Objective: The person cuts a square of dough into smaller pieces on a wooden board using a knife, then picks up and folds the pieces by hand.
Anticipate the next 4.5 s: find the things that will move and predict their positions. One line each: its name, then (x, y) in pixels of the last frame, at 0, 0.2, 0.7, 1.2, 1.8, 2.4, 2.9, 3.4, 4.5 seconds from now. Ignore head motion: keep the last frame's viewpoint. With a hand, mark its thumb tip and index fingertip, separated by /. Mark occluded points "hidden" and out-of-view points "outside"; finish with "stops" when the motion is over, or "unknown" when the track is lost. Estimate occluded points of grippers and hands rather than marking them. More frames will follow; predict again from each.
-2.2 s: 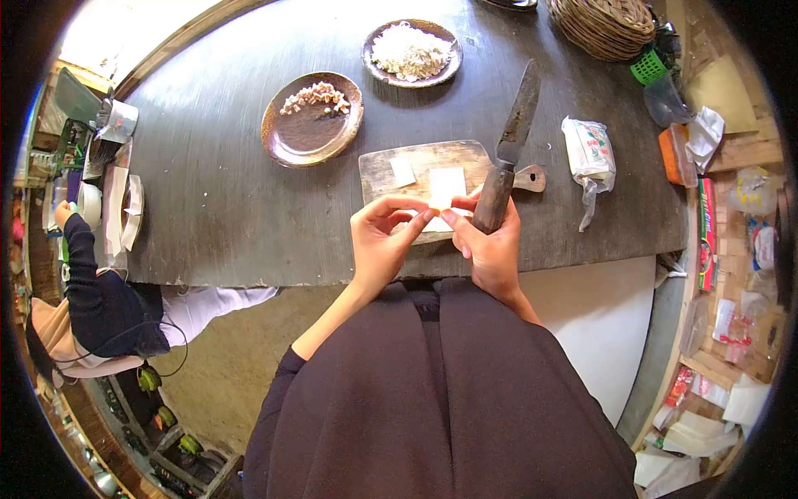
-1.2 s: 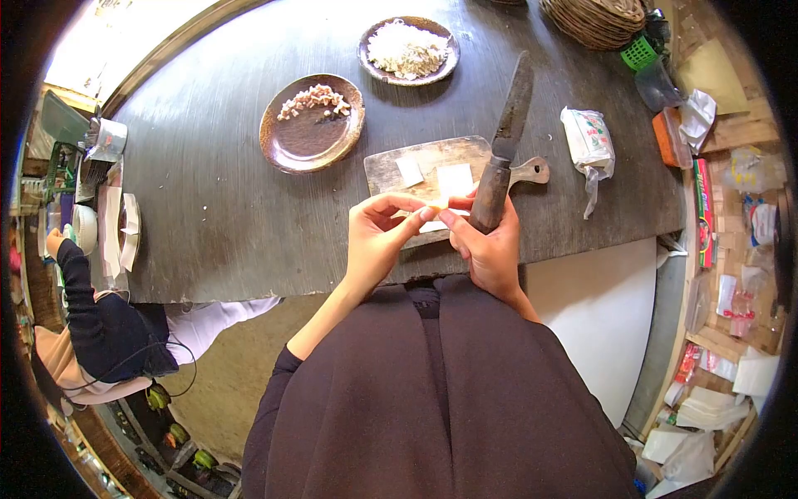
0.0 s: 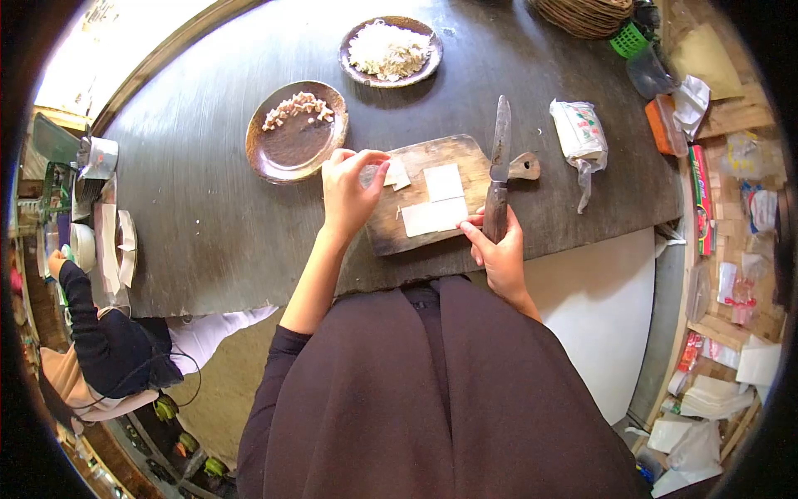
knife with dark handle: (499, 170) (502, 171) (502, 175) (486, 177) (469, 178) (459, 181) (486, 151) (472, 157) (481, 159)
small pale dough piece: (388, 171) (389, 170) (391, 171) (392, 174) (393, 175) (414, 184) (435, 193) (438, 204) hidden
small pale dough piece: (399, 175) (399, 175) (399, 175) (399, 175) (402, 182) (405, 184) (437, 196) (441, 205) hidden
left hand: (388, 168)/(384, 160) (385, 172)/(380, 163) (391, 175)/(387, 170) (393, 173)/(385, 168) (391, 179)/(386, 165) (395, 177)/(389, 167) (424, 189)/(411, 184) (427, 206)/(426, 195) (435, 194)/(430, 167)
right hand: (463, 224)/(480, 213) (466, 224)/(482, 213) (465, 229)/(482, 218) (453, 235)/(469, 222) (445, 237)/(458, 223) (435, 244)/(448, 226) (444, 210)/(463, 196) (453, 208)/(470, 193) (470, 203)/(482, 195)

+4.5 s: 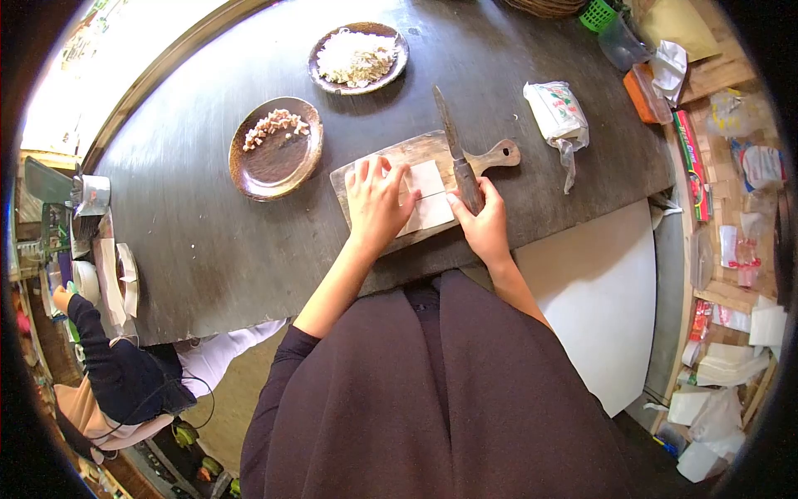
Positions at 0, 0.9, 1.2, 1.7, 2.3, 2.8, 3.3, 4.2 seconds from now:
knife with dark handle: (456, 152) (471, 212) (467, 217) (455, 219) (439, 218) (439, 219) stops
left hand: (415, 193)/(407, 167) (406, 201)/(399, 185) (407, 211)/(406, 199) (419, 210)/(420, 183) (420, 212)/(422, 190) (423, 214)/(421, 191) (423, 214)/(421, 191) (432, 225)/(430, 217)
right hand: (451, 197)/(462, 187) (474, 246)/(483, 227) (473, 248)/(482, 220) (460, 257)/(467, 221) (443, 259)/(446, 223) (441, 261)/(444, 223) (442, 267)/(448, 229) (442, 265)/(449, 229)

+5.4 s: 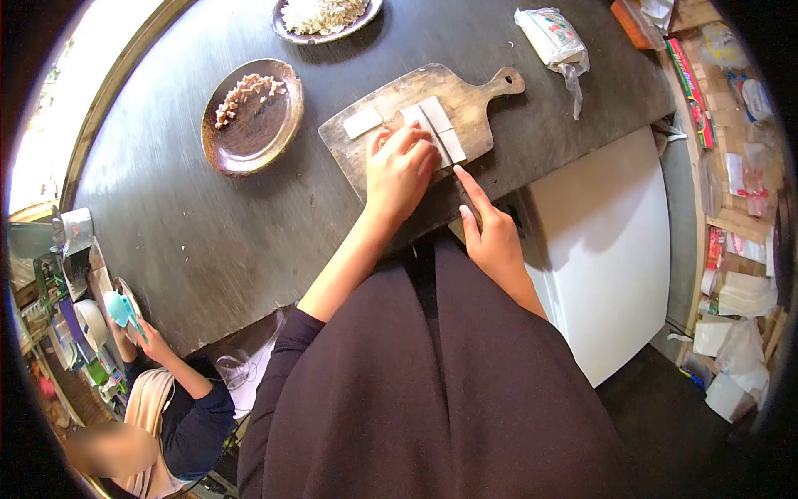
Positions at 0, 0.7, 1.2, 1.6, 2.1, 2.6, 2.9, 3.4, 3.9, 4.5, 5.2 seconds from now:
knife with dark handle: (450, 162) (450, 165) (450, 166) (451, 168) (452, 169) (454, 171) (455, 174) (455, 174) (456, 176) (460, 184) (494, 189)
left hand: (434, 155)/(431, 153) (434, 154)/(431, 151) (434, 156)/(429, 153) (435, 156)/(432, 149) (423, 150)/(441, 123) (426, 147)/(448, 129) (425, 149)/(446, 132) (427, 149)/(444, 130) (425, 155)/(446, 131) (428, 152)/(446, 129) (434, 172)/(445, 139)
right hand: (462, 210)/(461, 166) (462, 210)/(461, 169) (459, 212)/(460, 171) (460, 215)/(462, 174) (461, 216)/(462, 175) (461, 216)/(463, 174) (462, 217)/(465, 176) (462, 221)/(465, 179) (463, 223)/(465, 182) (466, 233)/(470, 192) (505, 237)/(507, 199)

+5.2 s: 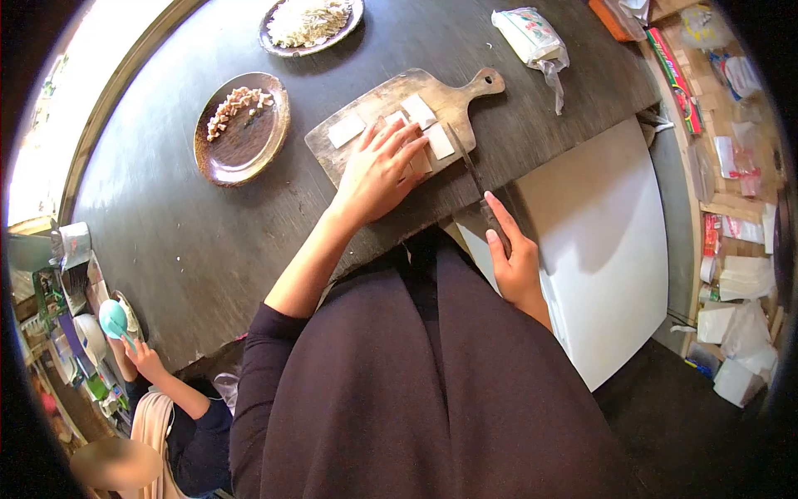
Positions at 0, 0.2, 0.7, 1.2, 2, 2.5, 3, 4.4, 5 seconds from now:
knife with dark handle: (478, 185) (476, 175) (478, 143) (479, 136) (481, 132) (479, 148) (485, 142) (323, 82) (478, 147)
small pale dough piece: (419, 111) (419, 111) (419, 111) (419, 111) (427, 117) (426, 114) (414, 100) (340, 131) (346, 127)
left hand: (418, 173)/(427, 140) (412, 151)/(405, 115) (417, 121)/(405, 95) (409, 112)/(400, 100) (426, 119)/(422, 107) (420, 120)/(409, 106) (410, 101)/(404, 98) (330, 143)/(319, 130) (441, 151)/(427, 127)
right hand: (492, 231)/(491, 194) (494, 220)/(490, 182) (501, 182)/(491, 144) (503, 167)/(491, 140) (501, 163)/(494, 138) (500, 170)/(498, 174) (504, 160)/(499, 167) (347, 121)/(350, 96) (498, 170)/(496, 183)

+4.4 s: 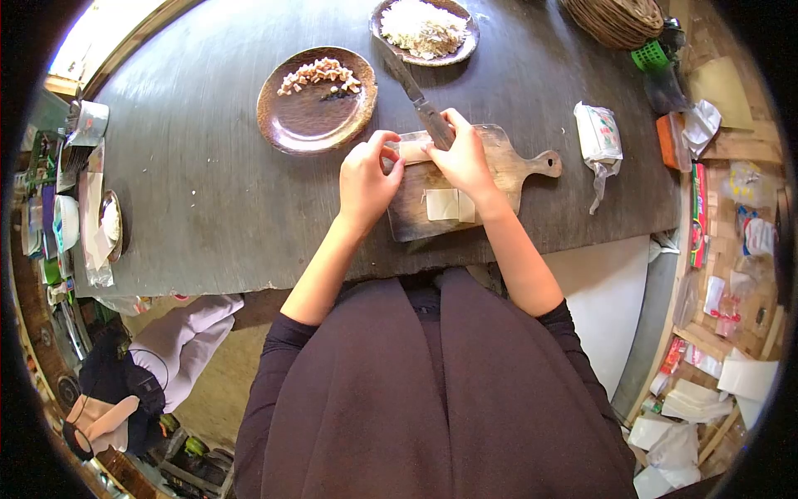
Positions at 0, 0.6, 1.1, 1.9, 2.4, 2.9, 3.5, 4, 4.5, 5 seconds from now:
knife with dark handle: (418, 100) (519, 219) (509, 245) (512, 129) (455, 94) (426, 94) (502, 212) (489, 229) (518, 203) (483, 113)
small pale dough piece: hidden (496, 207) (500, 208) (469, 180) (426, 152) (422, 148) (429, 150) stops
small pale dough piece: (473, 172) (473, 172) (473, 172) (473, 172) (473, 172) (473, 172) (473, 172) (473, 176) (479, 178) (441, 172)
left hand: (401, 160)/(397, 144) (493, 212)/(492, 188) (492, 226)/(497, 205) (455, 171)/(452, 166) (410, 150)/(409, 145) (412, 153)/(408, 141) (462, 203)/(459, 172) (461, 180)/(463, 157) (469, 173)/(465, 167) (423, 174)/(416, 170)
right hand: (423, 146)/(436, 125) (528, 246)/(520, 254) (513, 274)/(507, 282) (482, 184)/(493, 167) (436, 150)/(452, 131) (429, 145)/(446, 124) (505, 243)/(502, 249) (496, 262)/(492, 262) (505, 242)/(510, 240) (456, 172)/(471, 156)

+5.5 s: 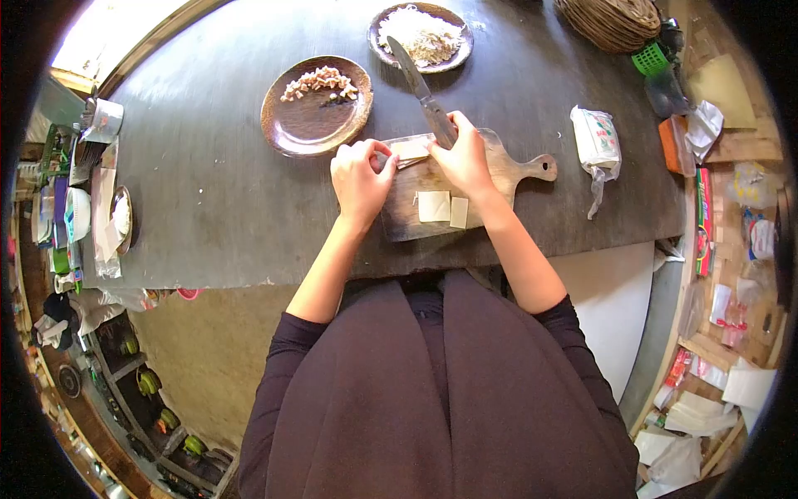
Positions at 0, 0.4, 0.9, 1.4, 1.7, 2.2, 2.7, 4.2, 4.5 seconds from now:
knife with dark handle: (423, 96) (494, 203) (478, 249) (473, 251) (488, 243) (494, 249) (500, 161) (483, 222) (459, 231)
small pale dough piece: (459, 212) (459, 212) (462, 214) (458, 215) (457, 213) (459, 220) (458, 205) (412, 151) (412, 151)
left hand: (395, 160)/(386, 157) (451, 214)/(448, 195) (454, 221)/(462, 196) (454, 222)/(459, 200) (454, 217)/(457, 199) (460, 217)/(460, 206) (457, 203)/(449, 182) (441, 211)/(434, 186) (423, 231)/(435, 208)
right hand: (423, 140)/(439, 127) (497, 233)/(494, 240) (485, 281)/(478, 285) (481, 285)/(472, 290) (491, 279)/(482, 283) (497, 280)/(488, 283) (463, 213)/(479, 204) (481, 259)/(491, 253) (465, 277)/(483, 246)

